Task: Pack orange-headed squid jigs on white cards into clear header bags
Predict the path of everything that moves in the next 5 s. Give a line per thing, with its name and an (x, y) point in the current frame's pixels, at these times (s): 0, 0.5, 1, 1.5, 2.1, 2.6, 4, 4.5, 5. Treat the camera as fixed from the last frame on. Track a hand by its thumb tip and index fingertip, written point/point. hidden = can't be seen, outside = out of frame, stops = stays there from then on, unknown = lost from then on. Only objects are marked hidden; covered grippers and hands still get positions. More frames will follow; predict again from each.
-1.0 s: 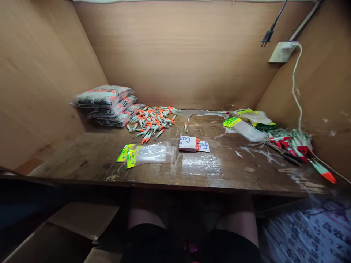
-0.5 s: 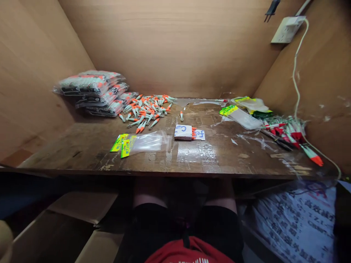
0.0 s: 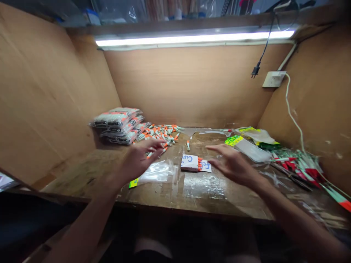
white card sleeve with blue lettering: (194, 164) (193, 166) (198, 160) (200, 161) (201, 161) (200, 164) stops
clear bag with yellow header: (155, 173) (154, 175) (166, 168) (166, 172) (166, 173) (164, 174) (165, 168) stops
set of five orange-headed squid jigs: (200, 164) (198, 162) (196, 161) (194, 159) (195, 160) (195, 164) (192, 166) stops
left hand: (162, 155)/(162, 152) (158, 166)/(156, 164) (172, 145)/(172, 150) (173, 155)/(177, 155) (175, 155)/(178, 156) (177, 161)/(181, 159) unknown
right hand: (206, 164)/(202, 150) (199, 168)/(187, 160) (196, 167)/(200, 153) (209, 167)/(206, 152) (212, 164)/(206, 152) (211, 167)/(205, 155) unknown

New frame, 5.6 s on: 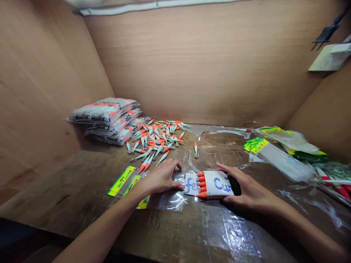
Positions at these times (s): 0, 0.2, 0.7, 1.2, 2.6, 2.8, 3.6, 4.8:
white card sleeve with blue lettering: (211, 184) (210, 186) (208, 190) (208, 188) (207, 188) (207, 187) (208, 188) (194, 153)
clear bag with yellow header: (163, 196) (164, 198) (169, 196) (169, 189) (160, 191) (160, 188) (170, 188) (203, 190)
set of five orange-headed squid jigs: (202, 185) (200, 187) (198, 190) (198, 189) (195, 188) (194, 184) (193, 187) (200, 185)
left hand: (184, 189)/(180, 172) (185, 190)/(183, 171) (184, 191)/(186, 178) (189, 191)/(196, 183) (194, 184)/(199, 179) (189, 179)/(191, 175) (204, 198)/(204, 172) (192, 141)/(201, 127)
right hand: (226, 200)/(220, 165) (225, 200)/(217, 167) (224, 203)/(215, 170) (223, 202)/(215, 169) (217, 206)/(209, 171) (217, 205)/(210, 169) (219, 206)/(206, 184) (235, 170)/(234, 147)

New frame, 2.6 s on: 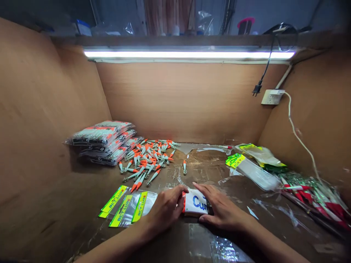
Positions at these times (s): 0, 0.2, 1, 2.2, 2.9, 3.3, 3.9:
white card sleeve with blue lettering: (195, 202) (195, 202) (196, 203) (180, 169) (136, 163) (162, 171) (179, 178)
clear bag with yellow header: (152, 206) (153, 203) (161, 203) (185, 196) (165, 180) (169, 196) (179, 207)
set of five orange-headed squid jigs: (184, 203) (183, 200) (183, 203) (186, 196) (172, 183) (173, 198) (180, 210)
left hand: (182, 199)/(187, 194) (178, 194)/(180, 190) (192, 213)/(191, 187) (178, 160)/(186, 148) (129, 161)/(144, 139) (158, 158)/(169, 140) (169, 170)/(190, 166)
right hand: (203, 220)/(196, 186) (204, 219)/(197, 184) (205, 219)/(194, 200) (215, 183)/(215, 164) (199, 177)/(188, 168) (206, 169)/(197, 165) (185, 161)/(184, 155)

